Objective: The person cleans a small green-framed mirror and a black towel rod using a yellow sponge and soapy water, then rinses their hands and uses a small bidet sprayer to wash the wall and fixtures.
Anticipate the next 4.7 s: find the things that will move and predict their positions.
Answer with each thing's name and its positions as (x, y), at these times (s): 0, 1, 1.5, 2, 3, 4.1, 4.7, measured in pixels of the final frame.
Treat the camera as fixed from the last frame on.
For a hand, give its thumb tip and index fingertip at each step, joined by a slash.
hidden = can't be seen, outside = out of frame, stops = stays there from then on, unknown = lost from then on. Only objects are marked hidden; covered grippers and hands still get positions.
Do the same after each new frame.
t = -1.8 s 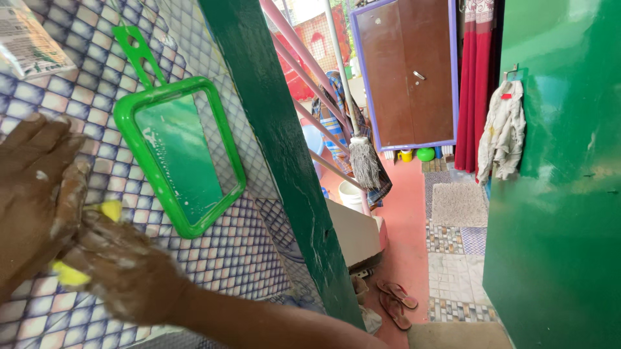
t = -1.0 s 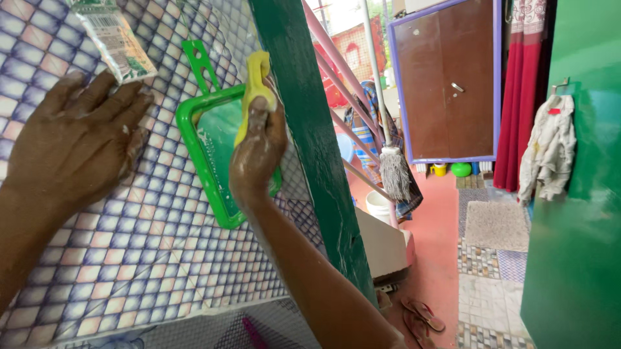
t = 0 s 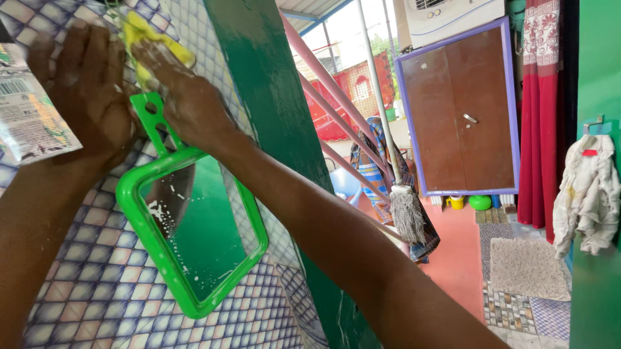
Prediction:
yellow sponge cloth: (153, 47) (129, 39) (129, 40) (124, 28) outside (150, 70) (126, 36)
left hand: (124, 95)/(101, 52) (122, 95)/(120, 71) (99, 79)/(83, 26) (100, 76)/(61, 15) (106, 83)/(84, 28) (112, 101)/(107, 55) (94, 104)/(94, 62)
right hand: (160, 88)/(140, 41) (146, 86)/(112, 34) (151, 90)/(110, 33) (145, 80)/(113, 18) (131, 28)/outside (162, 112)/(130, 54) (139, 91)/(111, 28)

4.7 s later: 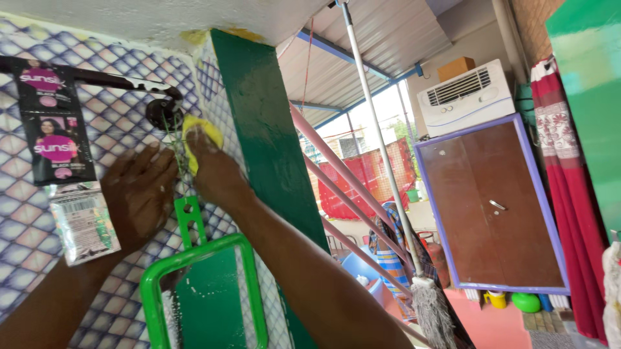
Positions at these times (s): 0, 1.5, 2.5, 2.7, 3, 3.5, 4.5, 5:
yellow sponge cloth: (200, 139) (187, 161) (208, 153) (209, 140) (215, 132) (223, 136) (221, 136) (228, 183)
left hand: (170, 190)/(177, 161) (179, 194)/(180, 171) (179, 180)/(179, 153) (182, 178)/(184, 154) (182, 185)/(187, 162) (183, 189)/(188, 163) (177, 195)/(179, 169) (174, 197)/(181, 171)
right hand: (201, 176)/(191, 134) (195, 183)/(181, 152) (213, 177)/(202, 141) (208, 166)/(200, 133) (217, 157)/(208, 132) (228, 170)/(226, 147) (231, 170)/(225, 151) (237, 198)/(228, 181)

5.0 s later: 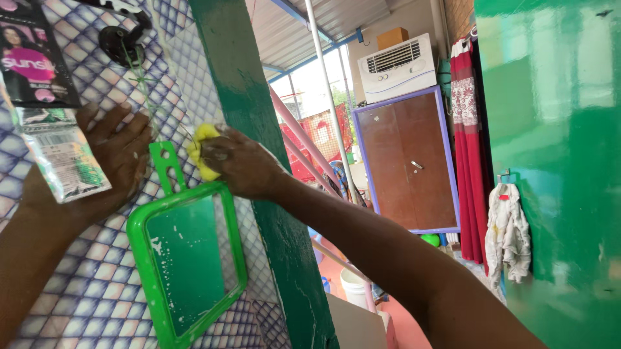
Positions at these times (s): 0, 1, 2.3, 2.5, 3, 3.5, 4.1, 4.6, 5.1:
yellow sponge cloth: (205, 150) (198, 126) (69, 153) (3, 207) outside outside outside hidden hidden
right hand: (216, 167)/(205, 148) (212, 154)/(200, 138) (31, 183)/(57, 133) outside outside outside outside unknown

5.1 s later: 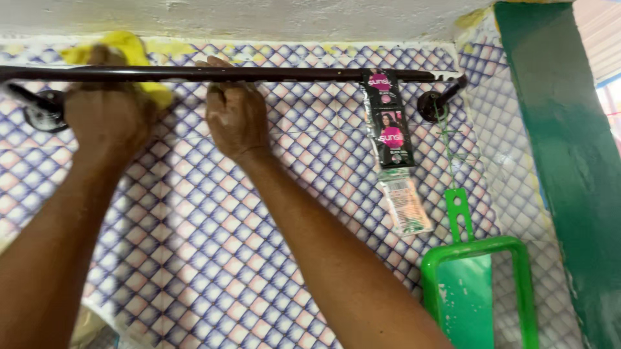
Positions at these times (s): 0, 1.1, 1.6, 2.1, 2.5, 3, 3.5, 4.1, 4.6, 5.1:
yellow sponge cloth: (118, 66) (157, 57) (142, 64) (198, 70) (242, 52) (276, 53) (244, 56) (229, 50) (288, 49) (286, 47)
left hand: (144, 94)/(122, 71) (168, 96)/(174, 68) (180, 87)/(165, 66) (170, 77)/(168, 51) (183, 76)/(179, 52) (196, 78)/(188, 44) (200, 91)/(200, 58) (197, 86)/(194, 60) (194, 84)/(190, 59) (198, 85)/(184, 61)
right hand: (210, 87)/(203, 71) (200, 75)/(199, 48) (190, 80)/(206, 56) (169, 100)/(184, 66) (220, 79)/(239, 50) (217, 86)/(238, 44) (238, 84)/(254, 52) (232, 75)/(237, 47) (258, 70)/(274, 49) (251, 83)/(266, 52)

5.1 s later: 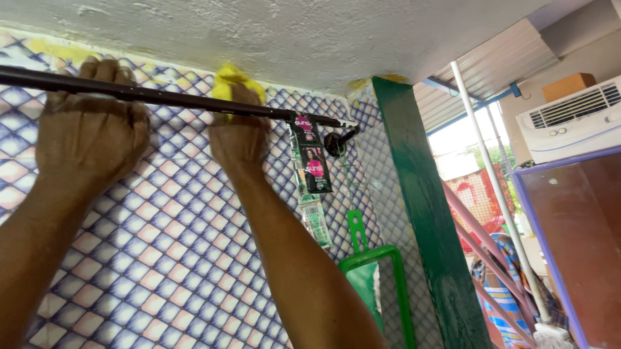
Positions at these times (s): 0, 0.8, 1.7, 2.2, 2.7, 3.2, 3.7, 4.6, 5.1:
yellow sponge cloth: (237, 87) (148, 74) outside outside outside outside outside outside outside
left hand: (142, 109)/(124, 82) (97, 82)/(76, 66) outside outside outside outside outside outside outside
right hand: (199, 114)/(216, 88) (118, 140)/(120, 126) (5, 130)/(22, 98) outside outside outside outside outside outside

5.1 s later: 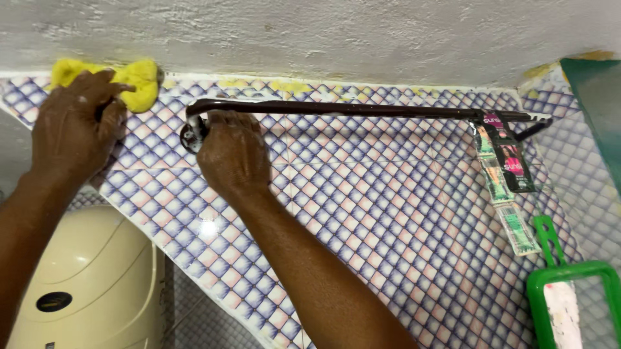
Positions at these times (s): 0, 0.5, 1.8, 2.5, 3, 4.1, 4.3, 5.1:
yellow sponge cloth: (107, 81) (135, 87) (43, 89) (81, 92) (35, 82) (109, 104) (66, 81) (126, 111)
left hand: (130, 105)/(134, 96) (142, 104)/(142, 94) (59, 114)/(58, 95) (94, 111)/(95, 94) (67, 105)/(62, 90) (112, 120)/(115, 99) (92, 98)/(94, 83) (138, 133)/(142, 108)
right hand: (211, 128)/(214, 112) (122, 154)/(144, 111) (74, 173)/(122, 98) (83, 180)/(133, 102) (69, 173)/(129, 105) (88, 122)/(137, 81) (103, 121)/(142, 80) (100, 125)/(135, 73)

